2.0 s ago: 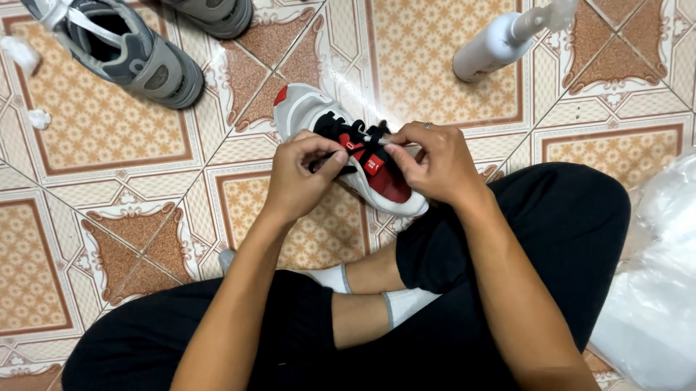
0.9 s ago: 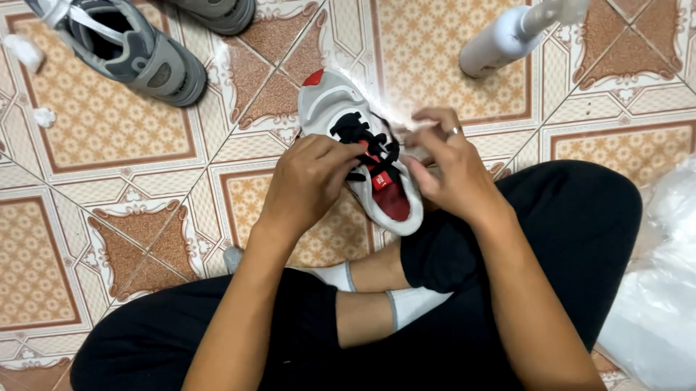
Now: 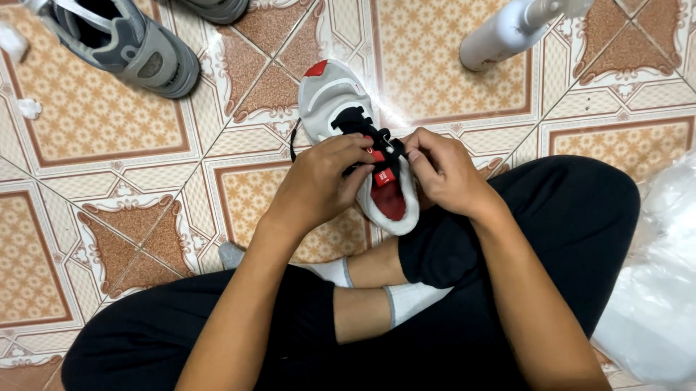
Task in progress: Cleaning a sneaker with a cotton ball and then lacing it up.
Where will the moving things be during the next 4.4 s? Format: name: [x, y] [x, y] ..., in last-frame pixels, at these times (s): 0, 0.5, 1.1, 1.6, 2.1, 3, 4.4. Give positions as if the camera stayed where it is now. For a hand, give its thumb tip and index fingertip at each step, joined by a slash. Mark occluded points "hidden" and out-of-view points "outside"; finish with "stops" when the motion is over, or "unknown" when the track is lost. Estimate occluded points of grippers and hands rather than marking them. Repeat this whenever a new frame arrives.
black shoelace: [365, 136] [363, 134] [358, 140] [354, 141] [351, 140] [356, 141] [355, 144]
left hand: [371, 169]/[372, 166] [364, 167]/[364, 165] [360, 176]/[358, 177] [352, 170]/[351, 172] [333, 159]/[334, 146] [336, 156]/[332, 166] [343, 159]/[336, 155]
right hand: [411, 152]/[410, 157] [415, 152]/[412, 160] [402, 186]/[390, 178] [380, 178]/[371, 170] [382, 173]/[381, 177] [388, 173]/[393, 185] [377, 193]/[389, 204]

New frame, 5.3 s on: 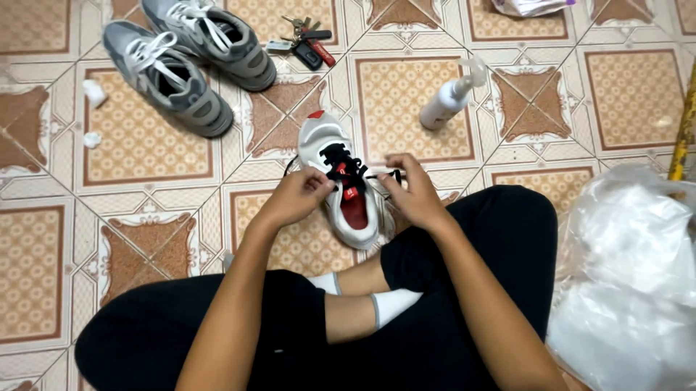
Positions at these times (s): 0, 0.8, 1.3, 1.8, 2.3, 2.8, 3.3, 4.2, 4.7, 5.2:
white and red sneaker: [339, 176] [334, 175] [330, 177] [330, 182] [333, 183] [334, 180] [336, 181] [336, 190] stops
black shoelace: [344, 166] [341, 170] [338, 172] [335, 178] [336, 174] [335, 171] [335, 172] [339, 182] stops
left hand: [334, 187]/[330, 185] [327, 203]/[329, 201] [325, 213]/[324, 215] [322, 228]/[317, 237] [324, 205]/[324, 208] [331, 201]/[330, 204] [322, 205]/[325, 210] [325, 197]/[329, 187] [327, 202]/[329, 195] [325, 207]/[324, 200]
right hand: [379, 177]/[387, 165] [337, 220]/[349, 208] [335, 215]/[350, 209] [334, 213]/[347, 207] [367, 174]/[366, 172] [366, 176]/[369, 182] [381, 174]/[382, 181] [359, 200]/[355, 190] [357, 197]/[354, 191] [360, 200]/[362, 198]

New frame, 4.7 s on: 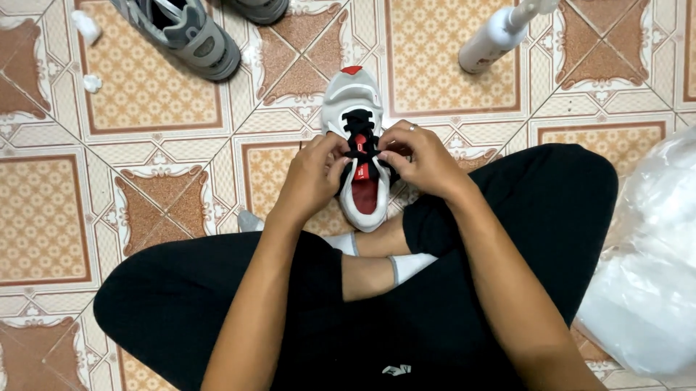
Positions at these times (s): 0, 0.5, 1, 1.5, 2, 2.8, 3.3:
left hand: [348, 161]/[349, 153] [345, 167]/[343, 159] [345, 147]/[343, 151] [344, 153]/[342, 150] [337, 148]/[347, 138] [343, 153]/[346, 145] [334, 159]/[335, 154]
right hand: [381, 156]/[379, 149] [385, 159]/[387, 157] [385, 141]/[382, 145] [380, 150]/[377, 147] [375, 145]/[375, 133] [381, 140]/[376, 135] [388, 145]/[384, 143]

